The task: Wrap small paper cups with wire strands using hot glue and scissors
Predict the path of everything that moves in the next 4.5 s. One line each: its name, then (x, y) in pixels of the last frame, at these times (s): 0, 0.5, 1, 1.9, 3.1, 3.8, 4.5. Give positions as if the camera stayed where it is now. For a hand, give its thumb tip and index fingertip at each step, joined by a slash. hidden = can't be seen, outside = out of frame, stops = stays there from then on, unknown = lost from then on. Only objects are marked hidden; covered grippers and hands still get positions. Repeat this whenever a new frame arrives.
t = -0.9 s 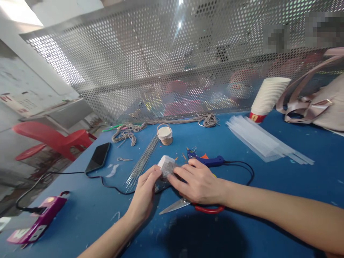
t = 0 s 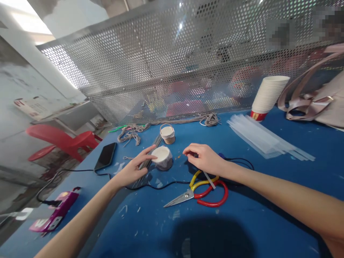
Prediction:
twine-wrapped paper cup with white trim: (162, 158) (163, 159) (164, 159) (160, 161) (153, 160) (136, 170) (155, 173)
left hand: (147, 169)/(158, 161) (140, 159)/(141, 149) (160, 162)/(166, 163) (154, 167)/(159, 156) unknown
right hand: (189, 155)/(183, 157) (199, 157)/(192, 157) (169, 167)/(168, 163) (176, 161)/(165, 150) (159, 157)/(157, 157) (151, 207)/(141, 181) (172, 187)/(159, 173)

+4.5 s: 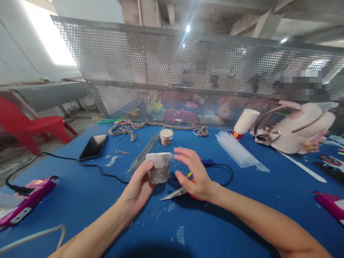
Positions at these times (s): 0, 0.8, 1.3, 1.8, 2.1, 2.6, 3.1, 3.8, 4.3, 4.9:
twine-wrapped paper cup with white trim: (159, 167) (165, 166) (157, 165) (158, 156) (163, 152) (163, 154) (161, 158) (159, 159) stops
right hand: (178, 177)/(170, 164) (171, 155)/(168, 159) (159, 156)/(155, 156) (176, 159)/(166, 160) (166, 160)/(166, 160) (164, 160)/(168, 162) (172, 157)/(168, 154) (173, 166)/(163, 167) (181, 162)/(176, 168) (197, 185)/(189, 187)

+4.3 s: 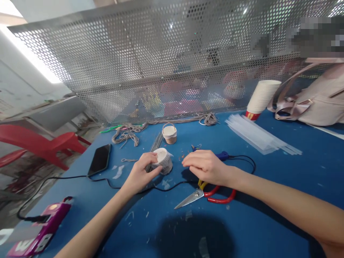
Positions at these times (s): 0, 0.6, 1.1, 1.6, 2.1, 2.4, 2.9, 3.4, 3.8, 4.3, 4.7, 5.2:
scissors with red and yellow handles: (200, 193) (200, 193) (200, 193) (200, 193) (200, 193) (200, 193) (200, 193) (200, 193) (200, 193) (201, 193) (202, 196) (204, 171)
blue hot glue gun: (218, 156) (218, 156) (218, 156) (218, 156) (218, 156) (218, 156) (207, 146) (207, 138) stops
left hand: (161, 167)/(158, 167) (140, 151)/(143, 162) (149, 166)/(159, 162) (156, 167)/(162, 163) (144, 155)/(148, 155) (151, 161)/(157, 158) (161, 168)/(166, 164) (161, 167)/(165, 165) (155, 167)/(166, 163) (162, 162)/(164, 163) (168, 161)/(166, 165) (162, 163)/(165, 162)
right hand: (189, 165)/(184, 172) (212, 186)/(204, 188) (213, 187)/(204, 188) (211, 184)/(205, 186) (219, 186)/(209, 191) (223, 165)/(216, 164) (216, 150)/(210, 146) (206, 142)/(206, 139) (216, 147)/(212, 145) (219, 189)/(208, 187) (220, 195)/(209, 189) (210, 195)/(198, 172)

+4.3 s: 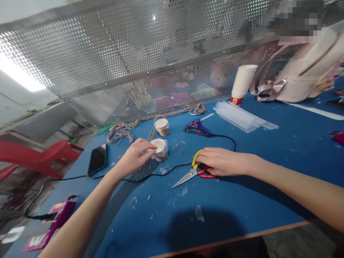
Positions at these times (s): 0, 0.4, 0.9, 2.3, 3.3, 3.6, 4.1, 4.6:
twine-wrapped paper cup with white trim: (159, 150) (161, 148) (161, 150) (161, 151) (169, 148) stops
scissors with red and yellow handles: (194, 172) (194, 174) (193, 153) (195, 152) (189, 159) (188, 160) stops
left hand: (156, 151)/(158, 152) (161, 149)/(160, 154) (156, 152)/(159, 151) (155, 150)/(155, 152) (160, 154)/(162, 151) (161, 154)/(162, 153) (163, 154)/(163, 154) (165, 154)/(164, 155)
right hand: (210, 167)/(200, 168) (210, 171)/(200, 168) (200, 171)/(190, 156) (196, 167)/(195, 157) (193, 168)/(188, 155) (192, 169)/(188, 155) (189, 173)/(189, 161) (188, 174)/(188, 161)

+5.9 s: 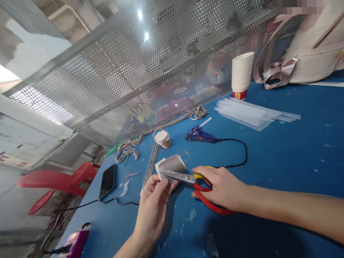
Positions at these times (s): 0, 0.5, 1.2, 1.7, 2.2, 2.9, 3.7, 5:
twine-wrapped paper cup with white trim: (171, 168) (168, 169) (169, 168) (166, 167) (159, 171) (157, 171) (161, 168) (159, 165)
scissors with red and yellow handles: (191, 179) (189, 180) (188, 181) (192, 167) (197, 170) (168, 151) (172, 154) (188, 173)
left hand: (169, 178)/(165, 182) (164, 176)/(163, 182) (166, 178)/(163, 182) (161, 168)/(162, 173) (154, 169)/(153, 178) (158, 179)/(156, 184) (161, 182)/(162, 182) (150, 170)/(157, 162)
right hand: (193, 195)/(193, 178) (191, 195)/(191, 176) (189, 195)/(191, 181) (193, 180)/(192, 167) (204, 175)/(195, 163) (166, 168)/(168, 156) (166, 172)/(171, 157) (191, 188)/(191, 179)

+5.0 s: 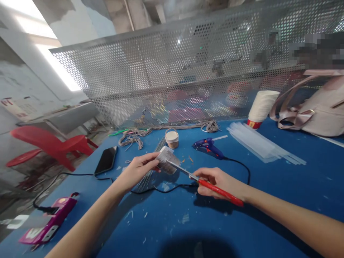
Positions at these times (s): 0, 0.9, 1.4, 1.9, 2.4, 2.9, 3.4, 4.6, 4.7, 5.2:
twine-wrapped paper cup with white trim: (168, 161) (168, 170) (167, 171) (168, 171) (169, 172) (170, 174) (171, 182) (170, 183) (171, 184) (171, 175)
scissors with red and yellow handles: (193, 177) (190, 180) (191, 182) (191, 183) (190, 183) (192, 186) (195, 188) (197, 187) (199, 194) (199, 181)
left hand: (159, 162)/(166, 157) (158, 165)/(168, 161) (157, 167)/(169, 163) (157, 167)/(168, 163) (159, 168)/(169, 166) (160, 170)/(172, 167) (163, 176)/(175, 175) (169, 182)/(182, 187) (168, 179)/(181, 185) (167, 170)/(170, 178)
right hand: (194, 191)/(193, 183) (192, 195)/(195, 190) (194, 195)/(196, 192) (196, 195)/(193, 192) (194, 194)/(193, 193) (193, 196)/(197, 196) (199, 200)/(202, 199) (203, 208)/(208, 198) (208, 218)/(209, 201) (204, 203)/(199, 182)

